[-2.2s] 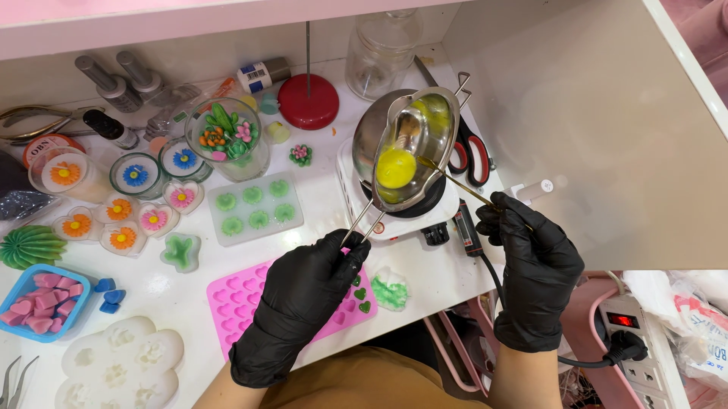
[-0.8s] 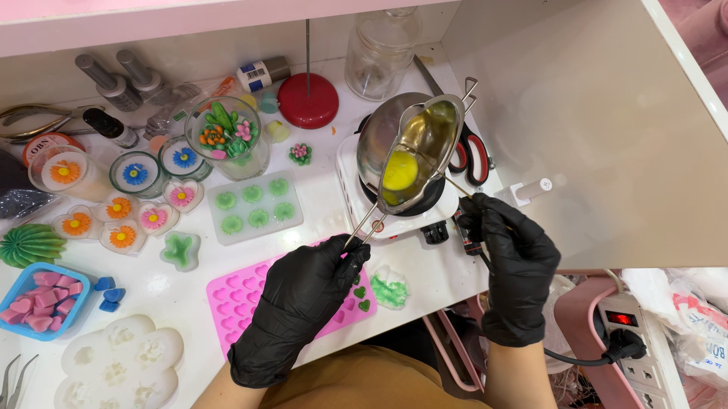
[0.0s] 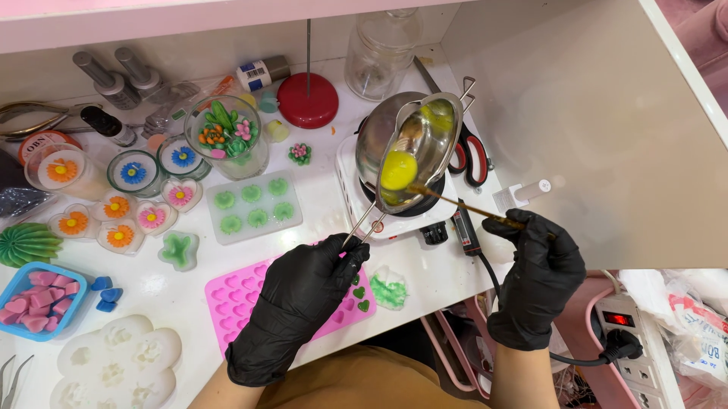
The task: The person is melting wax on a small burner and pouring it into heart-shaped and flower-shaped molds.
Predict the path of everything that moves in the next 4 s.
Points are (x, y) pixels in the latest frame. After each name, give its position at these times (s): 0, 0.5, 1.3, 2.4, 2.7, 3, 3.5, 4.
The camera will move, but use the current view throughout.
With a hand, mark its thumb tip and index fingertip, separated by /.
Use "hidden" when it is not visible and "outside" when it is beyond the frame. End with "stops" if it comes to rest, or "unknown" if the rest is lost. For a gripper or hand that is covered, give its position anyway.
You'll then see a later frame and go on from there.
long gold stirring spoon: (478, 211) (524, 241) (436, 287) (440, 281) (436, 282) (437, 277) (425, 276) (429, 280)
right hand: (535, 226)/(523, 217) (576, 220)/(560, 226) (450, 240)/(436, 250) (443, 245)/(433, 236) (448, 242)/(441, 239) (446, 247)/(440, 239) (436, 238)/(453, 207) (444, 245)/(439, 235)

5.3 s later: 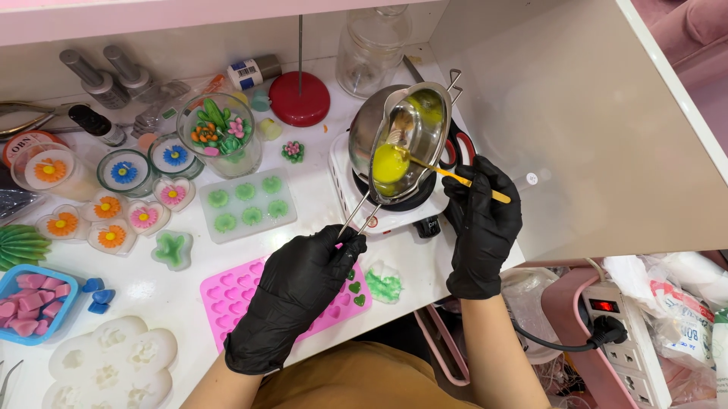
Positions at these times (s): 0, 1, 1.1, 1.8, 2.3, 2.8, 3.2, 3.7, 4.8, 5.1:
steel melting pot with wire handle: (400, 143) (399, 143) (400, 143) (395, 141) (378, 149) (401, 149) stops
long gold stirring spoon: (453, 176) (452, 182) (451, 181) (455, 178) (438, 181) (455, 184) (455, 186) (455, 187) (451, 184) (473, 178)
left hand: (358, 247)/(353, 238) (357, 248)/(352, 236) (356, 248)/(353, 237) (353, 248)/(349, 240) (334, 263)/(330, 254) (358, 251)/(354, 248) stops
right hand: (482, 181)/(482, 161) (478, 184)/(480, 168) (479, 184)/(481, 168) (485, 182)/(482, 166) (469, 183)/(464, 165) (485, 186)/(481, 167) (488, 186)/(485, 167) (486, 186)/(485, 169) (484, 178)/(480, 165) (503, 180)/(506, 162)

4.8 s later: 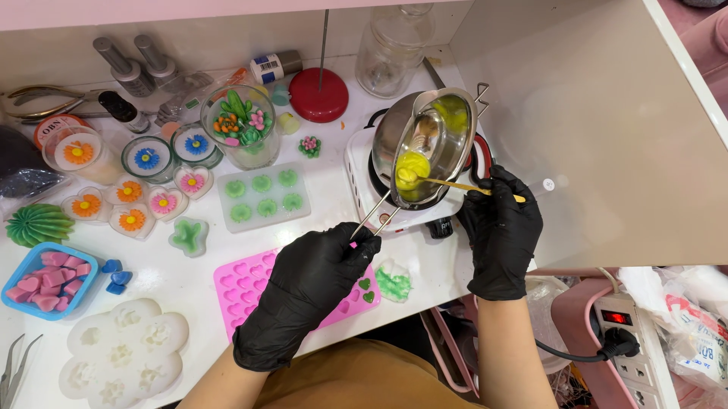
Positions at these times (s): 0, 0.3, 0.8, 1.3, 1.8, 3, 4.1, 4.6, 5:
steel melting pot with wire handle: (424, 148) (423, 148) (395, 161) (227, 219) (43, 271) (50, 323) (70, 324) (62, 332) (64, 330)
long gold stirring spoon: (466, 187) (489, 183) (455, 192) (311, 216) (183, 270) (189, 277) (201, 279) (193, 288) (196, 286)
left hand: (374, 245)/(367, 247) (373, 249)/(365, 248) (340, 282)/(340, 269) (178, 399)/(180, 367) outside outside outside outside outside
right hand: (500, 184)/(496, 170) (520, 186)/(525, 169) (492, 191)/(495, 171) (356, 216)/(349, 185) (223, 277)/(218, 266) (224, 262)/(207, 247) (237, 269)/(222, 249) (225, 279)/(212, 259) (225, 278)/(213, 256)

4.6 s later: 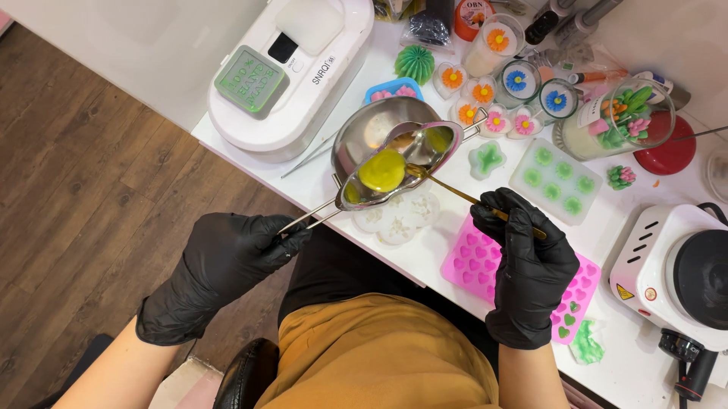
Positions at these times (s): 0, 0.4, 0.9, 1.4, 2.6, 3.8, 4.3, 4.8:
long gold stirring spoon: (475, 201) (473, 202) (475, 200) (475, 200) (478, 191) (480, 190) (485, 189) (487, 189)

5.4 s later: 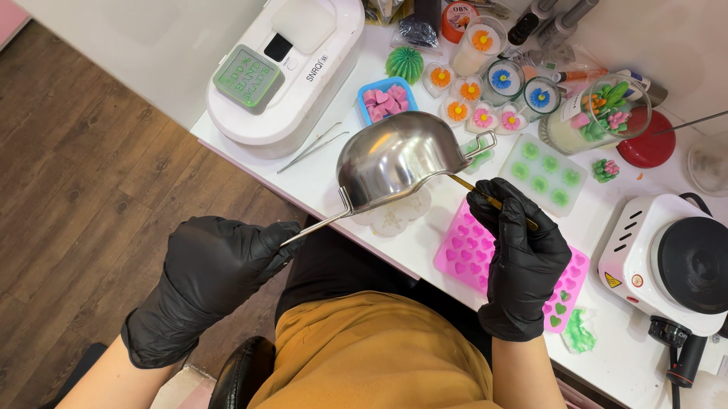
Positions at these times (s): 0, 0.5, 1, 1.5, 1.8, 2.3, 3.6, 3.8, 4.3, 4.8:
steel melting pot with wire handle: (399, 157) (399, 156) (404, 154) (406, 153) (401, 151) (396, 146) (394, 141) (393, 138) (385, 136) (468, 221)
long gold stirring spoon: (478, 191) (473, 196) (483, 197) (474, 199) (455, 204) (474, 215) (461, 203) (459, 202) (470, 183) (538, 204)
left hand: (288, 246)/(296, 227) (284, 250)/(292, 227) (287, 249)/(294, 228) (288, 247)/(296, 226) (286, 245)/(297, 224) (284, 237)/(291, 216) (285, 234)/(289, 214) (285, 235)/(285, 214) (291, 239)/(286, 216) (354, 279)/(355, 276)
right hand: (511, 209)/(507, 188) (502, 217)/(504, 202) (515, 217)/(519, 200) (493, 223)/(496, 211) (471, 228)/(473, 215) (516, 237)/(509, 225) (510, 210)/(499, 199) (510, 211)/(500, 199) (555, 201)/(541, 186) (579, 177)/(583, 158)

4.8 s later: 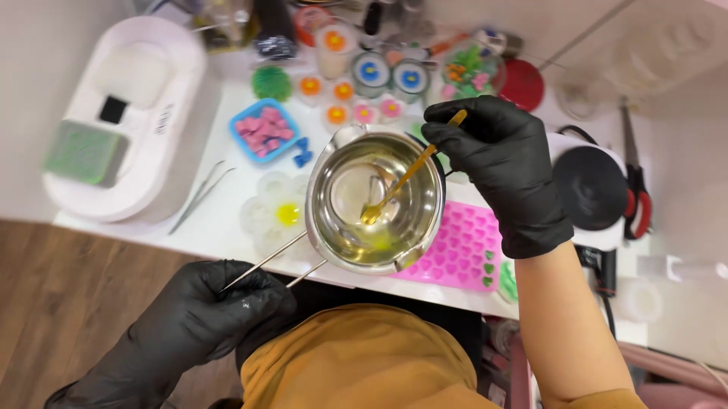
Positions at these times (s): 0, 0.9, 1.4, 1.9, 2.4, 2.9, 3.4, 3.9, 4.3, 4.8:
steel melting pot with wire handle: (375, 200) (592, 178) (605, 172) (635, 171) stops
long gold stirring spoon: (414, 168) (629, 202) (649, 173) (693, 178) (639, 174) (578, 170) (556, 186) (587, 155) (591, 142) (593, 102)
green-stained white tissue: (507, 282) (509, 282) (531, 305) (643, 292) outside outside (706, 147) outside (719, 156) outside
left hand: (274, 298)/(278, 294) (508, 222)/(503, 242) (544, 192)/(524, 213) (693, 186)/(698, 158) (689, 153)/(685, 125) (559, 177)/(532, 169) (538, 193)/(507, 180) (561, 132)/(541, 139) (551, 113)/(534, 134) (512, 60)/(506, 74)
right hand: (438, 133)/(437, 114) (502, 288)/(516, 282) (532, 316)/(541, 314) (630, 311)/(640, 286) (707, 311)/(704, 307) (680, 215)/(708, 192) (659, 168)/(671, 156) (710, 194)/outside (671, 196)/(656, 171) (725, 189)/(708, 167)

